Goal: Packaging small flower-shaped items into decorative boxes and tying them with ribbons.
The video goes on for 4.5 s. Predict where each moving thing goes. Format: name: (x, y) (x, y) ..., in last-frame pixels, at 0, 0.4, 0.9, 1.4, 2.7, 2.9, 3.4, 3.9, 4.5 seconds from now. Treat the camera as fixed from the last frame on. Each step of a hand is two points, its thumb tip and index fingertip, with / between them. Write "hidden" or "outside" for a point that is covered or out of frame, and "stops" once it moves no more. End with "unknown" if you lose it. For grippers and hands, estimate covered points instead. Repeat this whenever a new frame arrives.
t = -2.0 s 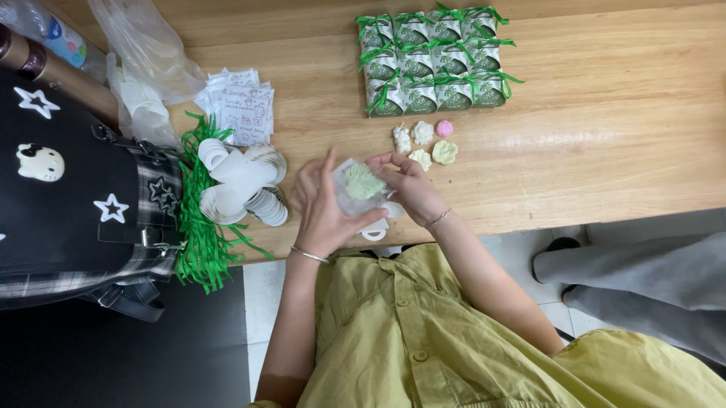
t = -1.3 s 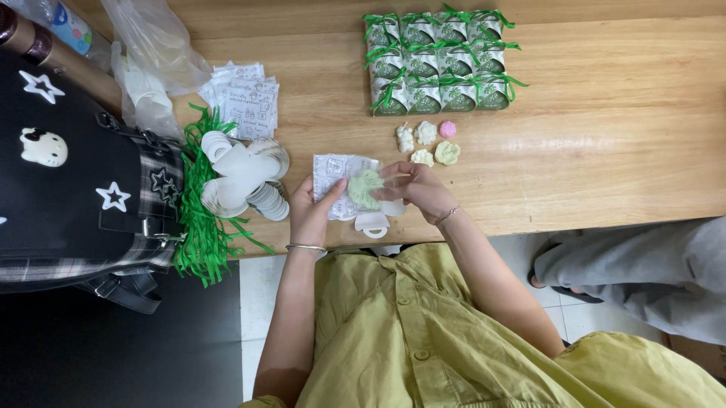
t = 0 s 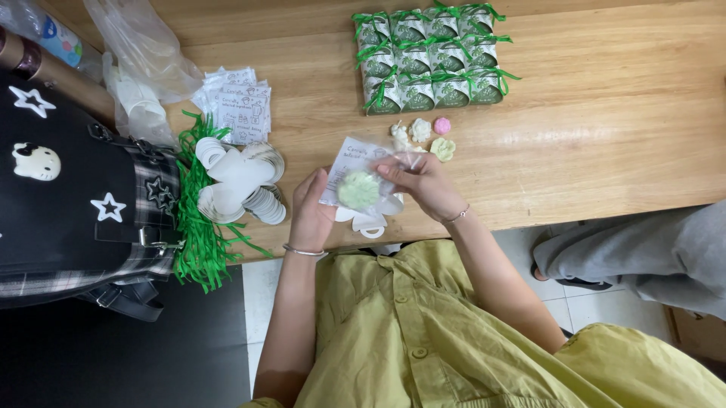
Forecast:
pale green flower candle in a printed clear bag: (361, 185) (372, 180) (370, 179) (382, 202) (373, 191) (375, 194) (382, 195) (362, 184) (375, 196)
left hand: (322, 174)/(336, 164) (359, 172)/(359, 177) (359, 172)/(356, 170) (393, 226)/(367, 150) (354, 176)/(349, 164) (356, 187)/(350, 177) (387, 223)/(372, 168) (371, 193)/(363, 183) (348, 186)/(323, 166)
right hand: (384, 172)/(374, 169) (399, 165)/(393, 161) (382, 177)/(388, 144) (392, 178)/(389, 175) (397, 163)/(389, 165) (397, 166)/(387, 171) (393, 176)/(389, 181) (386, 179)/(376, 170) (375, 194)/(379, 191)

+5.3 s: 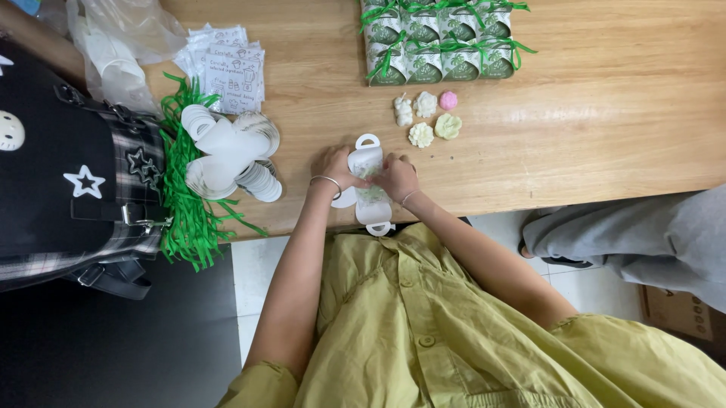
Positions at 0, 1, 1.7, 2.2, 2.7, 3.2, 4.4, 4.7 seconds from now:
green and white folding gift box: (370, 188) (365, 187) (369, 186) (384, 185) (395, 185) (400, 185) (395, 188) (392, 189)
left hand: (370, 190)/(352, 159) (360, 175)/(359, 159) (351, 199)/(338, 170) (369, 187)/(359, 162) (375, 193)/(367, 161) (380, 194)/(367, 160) (368, 182)/(363, 172) (369, 183)/(363, 173)
right hand: (370, 180)/(388, 167) (372, 181)/(370, 173) (375, 173)/(371, 161) (377, 176)/(371, 160) (384, 174)/(374, 156) (386, 181)/(384, 171) (377, 189)/(373, 159) (375, 179)/(376, 169)

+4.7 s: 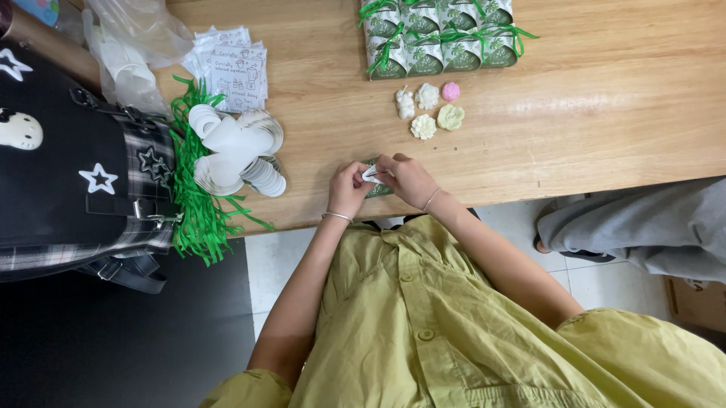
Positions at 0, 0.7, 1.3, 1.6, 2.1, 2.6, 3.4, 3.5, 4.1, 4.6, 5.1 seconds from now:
green and white folding gift box: (374, 178) (372, 180) (377, 176) (377, 177) (365, 152) (361, 152) (362, 151) (361, 151) (365, 147) (365, 147) (372, 145)
green ribbon: hidden hidden hidden hidden hidden hidden hidden hidden (315, 89) (413, 165) (397, 176)
left hand: (374, 182)/(367, 172) (366, 176)/(366, 181) (373, 175)/(365, 174) (374, 178)/(368, 184) (229, 160)/(230, 157) (193, 129)/(197, 128) (191, 137)/(175, 132) (189, 136)/(172, 132) (323, 128)/(322, 120) (413, 182)/(409, 176) (366, 149)/(365, 133)
right hand: (379, 177)/(380, 167) (377, 181)/(371, 174) (387, 176)/(379, 174) (385, 174)/(381, 171) (375, 152)/(370, 150) (370, 156)/(369, 147) (368, 155)/(368, 146) (368, 155)/(367, 145) (361, 115)/(347, 111) (422, 118)/(413, 117) (392, 150)/(390, 151)

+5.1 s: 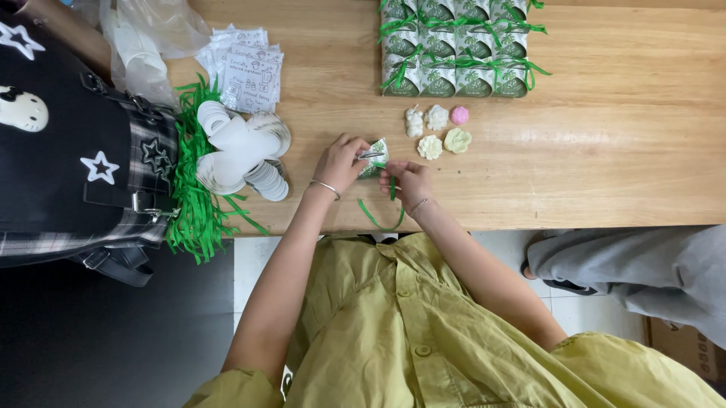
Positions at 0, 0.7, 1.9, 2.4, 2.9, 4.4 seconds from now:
green ribbon: (394, 190) (393, 193) (382, 143) (386, 142) (393, 142) (382, 157)
left hand: (365, 162)/(366, 146) (370, 163)/(372, 157) (366, 128)/(370, 128) (396, 144)/(394, 137) (392, 152)/(391, 135) (377, 147)/(366, 144)
right hand: (391, 165)/(389, 165) (385, 165)/(383, 165) (403, 146)/(395, 150) (398, 146)/(389, 145) (398, 144)/(387, 149) (400, 173)/(396, 143)

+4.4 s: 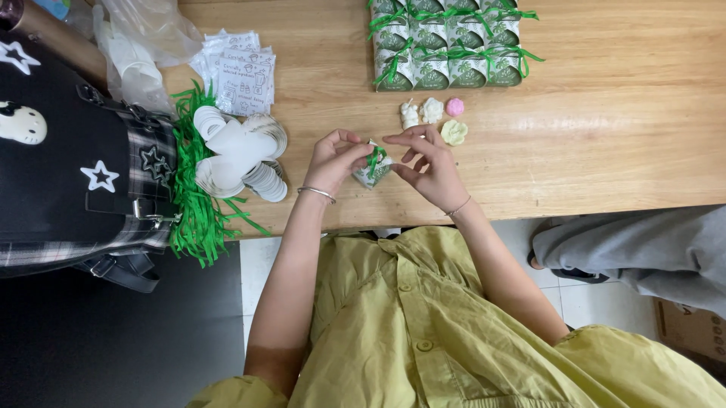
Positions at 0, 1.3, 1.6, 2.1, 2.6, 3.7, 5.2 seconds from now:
left hand: (369, 146)/(359, 143) (302, 160)/(298, 159) (341, 161)/(330, 136) (362, 167)/(371, 161) (354, 170)/(349, 170) (375, 154)/(371, 149) (377, 155)/(367, 148)
right hand: (392, 170)/(386, 140) (464, 138)/(463, 142) (432, 155)/(452, 134) (379, 169)/(382, 164) (395, 163)/(398, 163) (387, 152)/(384, 144) (379, 162)/(388, 147)

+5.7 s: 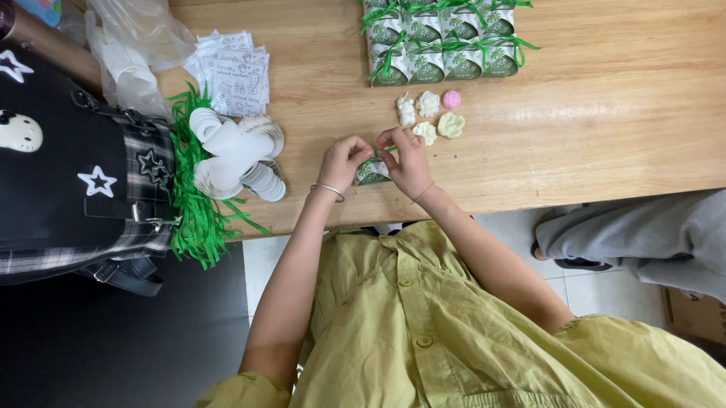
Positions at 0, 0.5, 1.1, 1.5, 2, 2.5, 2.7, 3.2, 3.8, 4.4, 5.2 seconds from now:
green and white folding gift box: (372, 169) (372, 169) (372, 169) (372, 169) (377, 165) (379, 134) (379, 110) (388, 102) (386, 103) (381, 96) (381, 96)
green ribbon: (374, 153) (371, 158) (375, 155) (375, 156) (376, 159) (377, 121) (376, 97) (386, 95) (383, 93) (382, 81) (382, 81)
green and white folding gift box: (236, 151) (236, 151) (236, 151) (236, 151) (236, 151) (236, 151) (236, 151) (236, 151) (236, 151) (231, 149) (237, 167)
left hand: (369, 152)/(367, 149) (371, 153)/(370, 150) (353, 156)/(347, 149) (350, 154)/(339, 153) (358, 186)/(351, 177) (361, 198)/(357, 199) (362, 197)/(357, 198) (363, 198)/(359, 198) (330, 189)/(325, 183) (262, 170)/(257, 165) (262, 185)/(216, 161)
right hand: (380, 155)/(381, 145) (376, 160)/(383, 151) (402, 156)/(406, 152) (403, 160)/(407, 153) (381, 168)/(389, 138) (384, 132)/(385, 125) (384, 108)/(386, 102) (403, 106)/(401, 101) (404, 111)/(396, 87) (278, 175)/(259, 160) (261, 161)/(263, 158)

